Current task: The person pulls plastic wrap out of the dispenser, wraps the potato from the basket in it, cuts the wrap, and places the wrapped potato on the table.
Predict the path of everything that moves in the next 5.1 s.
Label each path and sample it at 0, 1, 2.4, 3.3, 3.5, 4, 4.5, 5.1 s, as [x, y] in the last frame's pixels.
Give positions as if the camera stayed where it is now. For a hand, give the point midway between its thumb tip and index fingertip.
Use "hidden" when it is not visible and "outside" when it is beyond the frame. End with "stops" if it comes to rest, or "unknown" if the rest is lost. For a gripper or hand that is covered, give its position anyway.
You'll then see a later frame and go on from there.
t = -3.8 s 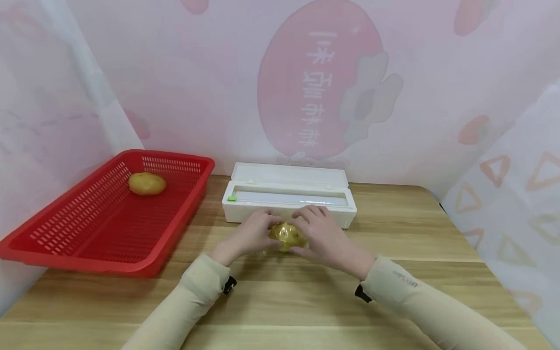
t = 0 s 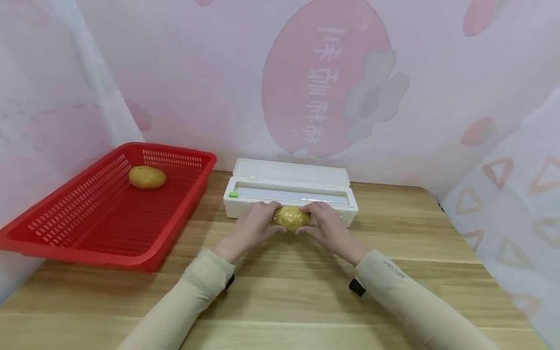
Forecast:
yellow potato: [291, 218] [291, 217] [289, 219] [291, 228] [291, 228] stops
clear plastic wrap sheet: [291, 216] [291, 216] [290, 218] [290, 225] [290, 225] [265, 228] stops
left hand: [274, 219] [276, 224] [273, 222] [272, 227] [272, 228] [258, 202] [239, 194] [236, 199]
right hand: [288, 221] [290, 220] [294, 220] [292, 229] [291, 229] [290, 218] [270, 205] [243, 189]

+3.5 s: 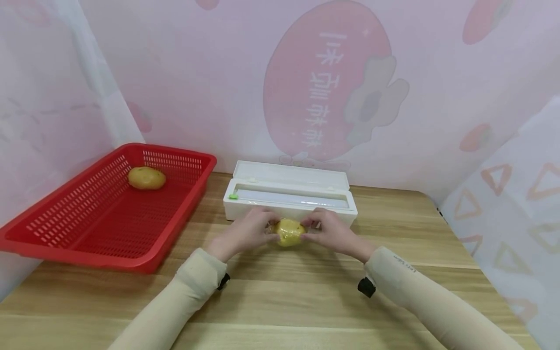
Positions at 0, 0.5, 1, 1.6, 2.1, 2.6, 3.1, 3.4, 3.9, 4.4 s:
clear plastic wrap sheet: [289, 228] [269, 230] stops
left hand: [270, 230] [257, 204] [238, 196] [236, 201] stops
right hand: [290, 232] [289, 221] [270, 208] [242, 191] [226, 196] [221, 197] [222, 198] [223, 197] [229, 199] [229, 199]

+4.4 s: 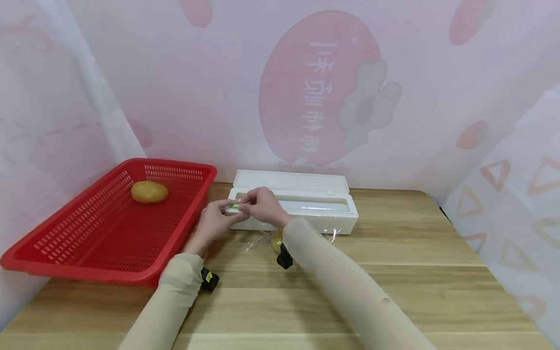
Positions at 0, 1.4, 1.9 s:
green slide cutter: [235, 206] [244, 207] [247, 208]
right hand: [231, 207] [240, 210] [242, 211]

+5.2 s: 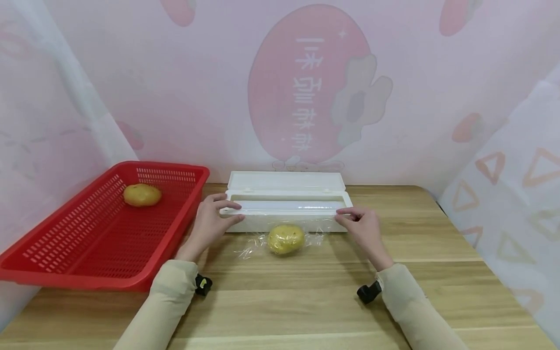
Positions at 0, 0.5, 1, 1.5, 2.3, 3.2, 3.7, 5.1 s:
yellow potato: [285, 239] [285, 239] [285, 239] [293, 248] [295, 257] [297, 276] [300, 279] [299, 275]
clear plastic wrap sheet: [285, 233] [287, 235] [288, 241] [292, 245] [294, 252] [293, 266] [297, 273] [295, 275]
left hand: [232, 212] [232, 215] [234, 230] [235, 248] [236, 259] [230, 256] [230, 285] [226, 296]
right hand: [324, 213] [326, 216] [329, 226] [337, 229] [334, 244] [336, 246] [345, 264] [335, 278]

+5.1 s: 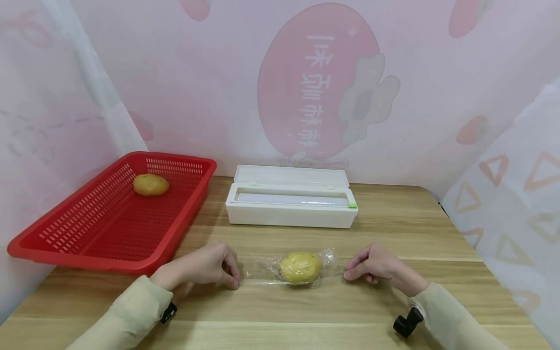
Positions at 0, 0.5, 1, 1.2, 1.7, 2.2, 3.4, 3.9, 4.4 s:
left hand: [229, 284] [230, 282] [237, 267] [249, 261] [279, 263] [284, 272] [278, 260] stops
right hand: [335, 272] [334, 275] [337, 273] [330, 252] [293, 244] [289, 253] stops

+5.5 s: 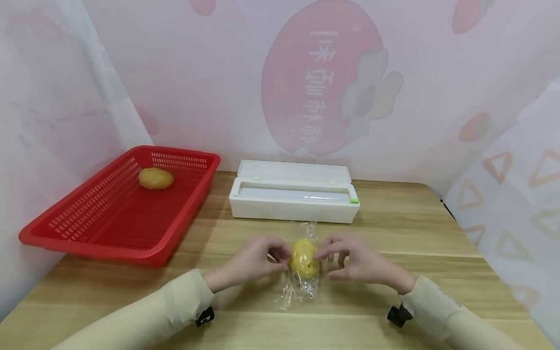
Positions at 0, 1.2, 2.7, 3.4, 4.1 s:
clear plastic wrap sheet: [302, 264] [306, 254] stops
left hand: [278, 262] [286, 263] [289, 256] [294, 250] [298, 261]
right hand: [309, 266] [299, 256] [296, 255] [297, 256] [299, 250]

